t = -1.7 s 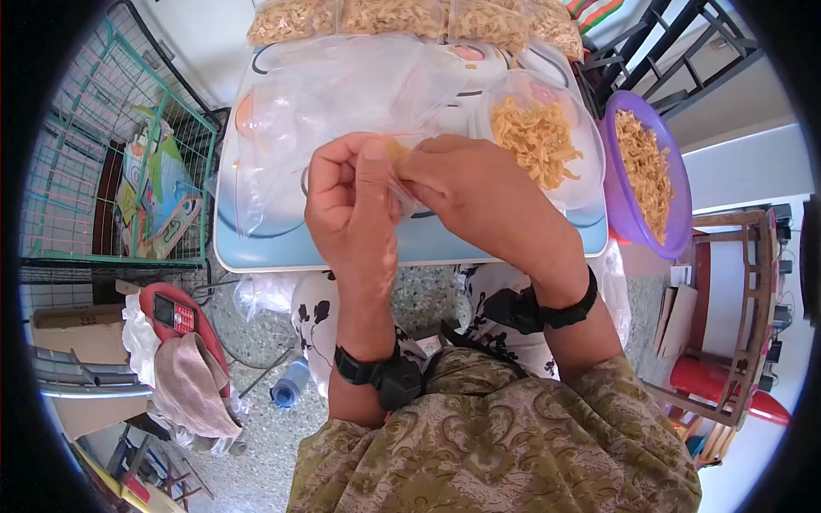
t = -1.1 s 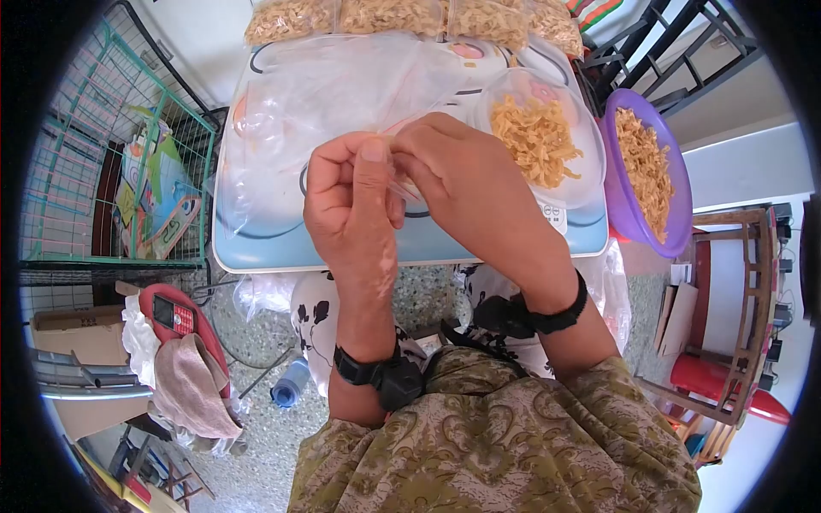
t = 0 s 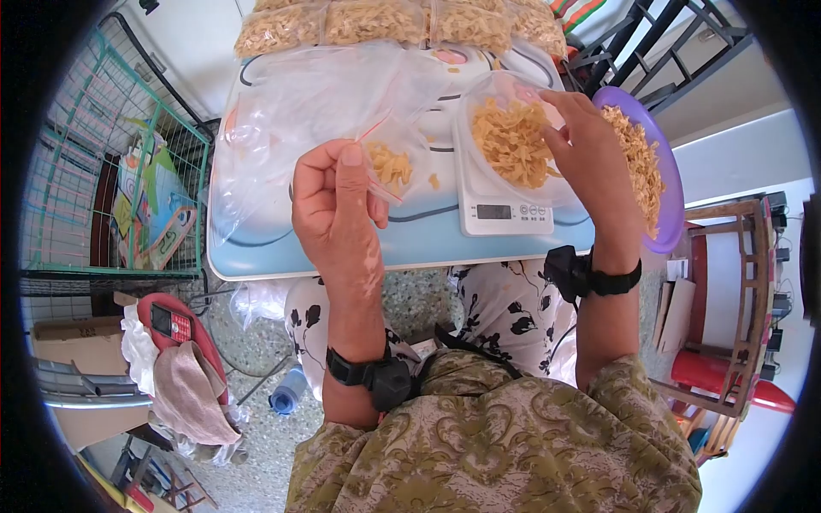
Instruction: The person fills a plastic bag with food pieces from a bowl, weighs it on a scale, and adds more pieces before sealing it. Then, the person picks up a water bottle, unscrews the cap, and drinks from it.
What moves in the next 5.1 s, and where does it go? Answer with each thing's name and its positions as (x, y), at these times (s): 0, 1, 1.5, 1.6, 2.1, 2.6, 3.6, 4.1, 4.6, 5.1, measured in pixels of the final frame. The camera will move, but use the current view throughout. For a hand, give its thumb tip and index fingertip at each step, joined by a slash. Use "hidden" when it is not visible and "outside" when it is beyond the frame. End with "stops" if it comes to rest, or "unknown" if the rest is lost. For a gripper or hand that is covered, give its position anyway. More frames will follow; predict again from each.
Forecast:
clear plastic zip bag: (393, 159) (393, 160) (392, 160) (391, 161) (394, 161) (397, 160) (389, 166) (385, 169) (394, 177) (395, 186)
clump of yellow dried food strips: hidden hidden (515, 146) (516, 147) (540, 110) (559, 101) (567, 102) (404, 154) hidden hidden
right hand: (550, 125)/(546, 89) (529, 157)/(530, 127) (514, 158)/(513, 134) (520, 154)/(519, 131) (556, 112)/(550, 93) (573, 104)/(566, 84) (582, 114)/(559, 88) (421, 162)/(410, 130) (407, 177)/(402, 161) (401, 176)/(399, 160)

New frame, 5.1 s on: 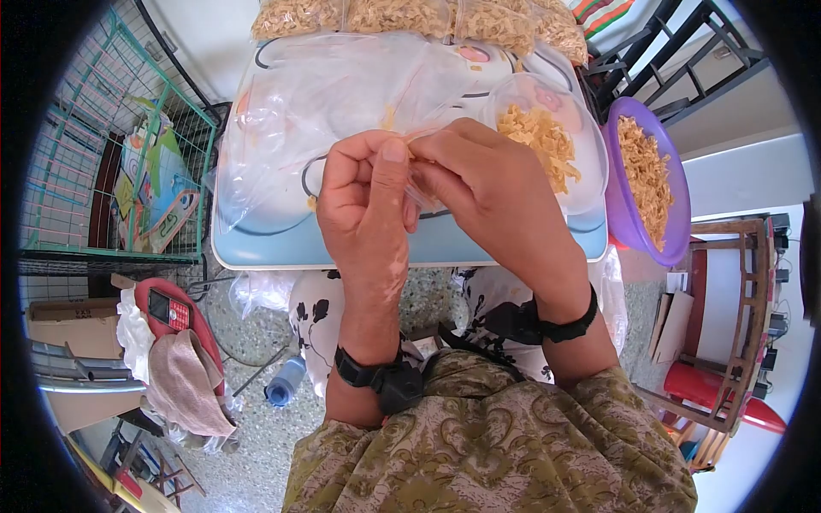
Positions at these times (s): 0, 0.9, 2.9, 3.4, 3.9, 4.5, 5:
clear plastic zip bag: (422, 180) (422, 167) (430, 160) (431, 160) (432, 161) (418, 167) (412, 173)
clump of yellow dried food strips: hidden hidden (544, 120) (565, 116) (571, 114) (431, 129) (408, 161)
right hand: (427, 170)/(426, 153) (470, 158)/(440, 135) (553, 128)/(552, 108) (560, 117)/(554, 98) (576, 111)/(565, 87) (444, 139)/(430, 112) (429, 176)/(403, 135)

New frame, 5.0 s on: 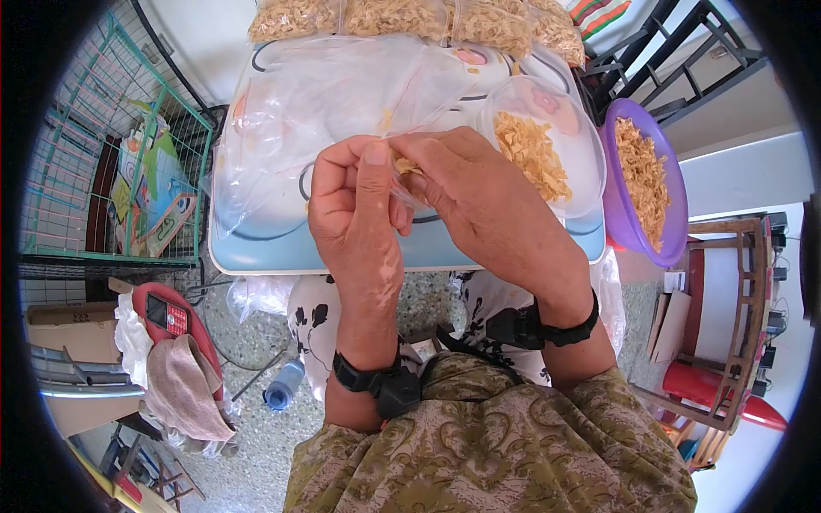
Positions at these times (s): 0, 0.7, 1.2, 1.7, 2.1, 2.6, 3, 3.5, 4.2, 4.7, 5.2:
clear plastic zip bag: (410, 177) (416, 179) (419, 167) (419, 165) (419, 164) (419, 162) (440, 164) stops
clump of yellow dried food strips: hidden hidden hidden hidden hidden hidden hidden hidden (522, 134) (533, 135) (546, 124)
right hand: (428, 180)/(402, 139) (431, 172)/(427, 160) (460, 176)/(434, 138) (472, 140)/(456, 131) (465, 174)/(431, 149) (542, 126)/(528, 98) (530, 156)/(528, 121) (544, 135)/(545, 127) (516, 135)/(520, 123) (525, 137)/(530, 128) (548, 121)/(551, 120)

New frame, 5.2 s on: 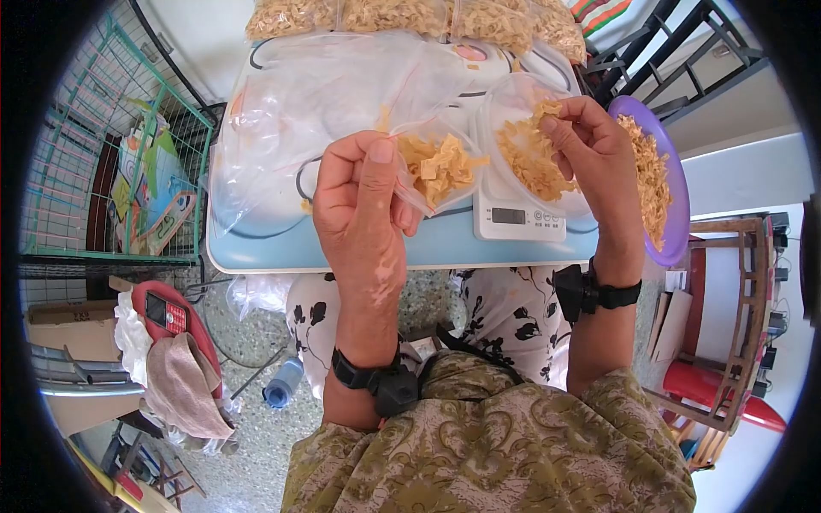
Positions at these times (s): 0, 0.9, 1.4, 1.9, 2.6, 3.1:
clear plastic zip bag: (436, 164) (438, 162) (430, 169) (418, 174) stops
clump of yellow dried food strips: (546, 121) (549, 114) (461, 142) (420, 167) (424, 160) hidden
right hand: (548, 118)/(551, 117) (557, 111)/(555, 104) (472, 155)/(469, 131) (448, 173)/(443, 160) (445, 170)/(439, 144) (430, 178)/(433, 171)

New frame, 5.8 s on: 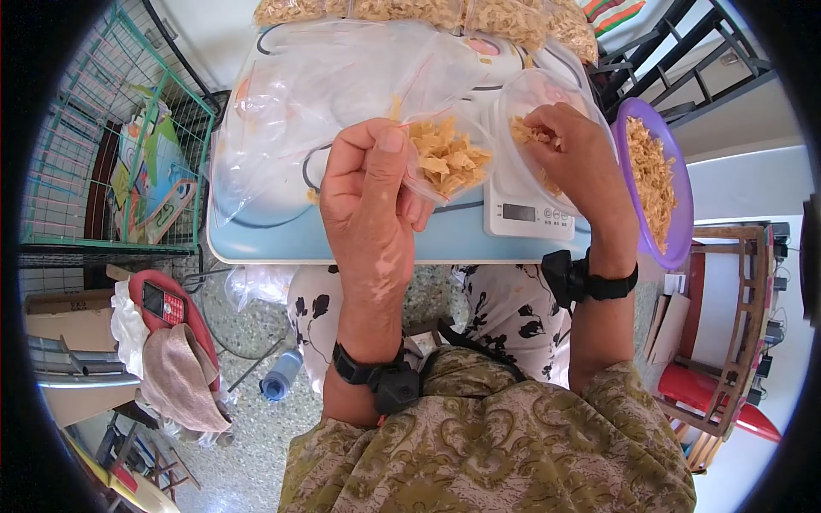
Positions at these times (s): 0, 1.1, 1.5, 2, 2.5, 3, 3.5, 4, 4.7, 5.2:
clear plastic zip bag: (446, 155) (451, 155) (449, 156) (447, 157) (446, 156) (452, 157) (439, 165) (429, 167) (430, 164) (420, 168)
clump of yellow dried food strips: (539, 136) (563, 109) (560, 101) (539, 103) (554, 96) (574, 100) (452, 139) (431, 157) (431, 156) hidden
right hand: (539, 139)/(535, 123) (561, 110)/(561, 91) (557, 107)/(560, 78) (537, 110)/(540, 70) (551, 103)/(556, 62) (574, 102)/(577, 74) (481, 141)/(462, 103) (458, 158)/(441, 132) (454, 149)/(434, 123) (430, 153)/(420, 128)

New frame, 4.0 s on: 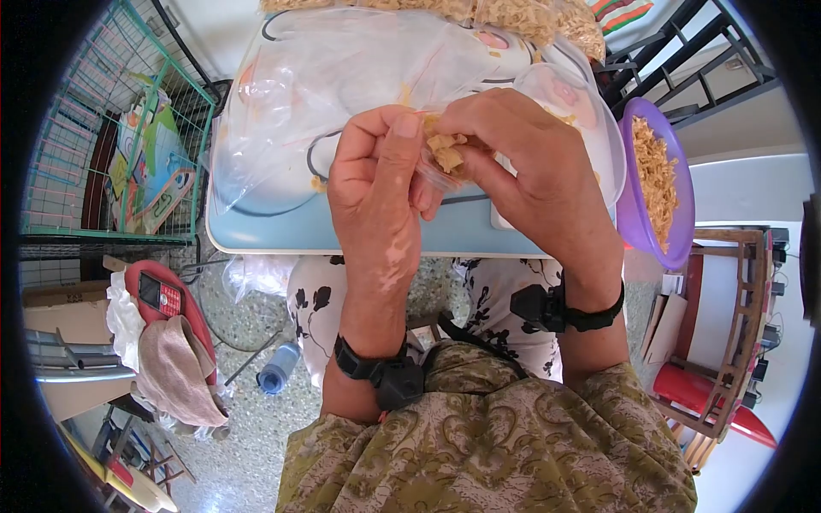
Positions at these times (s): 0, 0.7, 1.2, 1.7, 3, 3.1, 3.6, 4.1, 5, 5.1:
clear plastic zip bag: (444, 156) (445, 153) (435, 156) (445, 151) (443, 142) (441, 137) (436, 138) (425, 140) (438, 143) (438, 145)
left hand: (400, 113)/(415, 116) (403, 113)/(413, 114) (398, 110)/(410, 114) (395, 112)/(406, 114) (399, 113)/(410, 116) (386, 111)/(399, 116) (370, 112)/(391, 117) (366, 115)/(386, 119) stops
right hand: (472, 148)/(456, 121) (469, 139)/(450, 111) (446, 142)/(436, 116) (439, 177)/(434, 120) (477, 135)/(445, 109) (485, 125)/(454, 93) (487, 112)/(449, 87) (462, 125)/(439, 94) (489, 123)/(487, 114) (481, 129)/(482, 122)

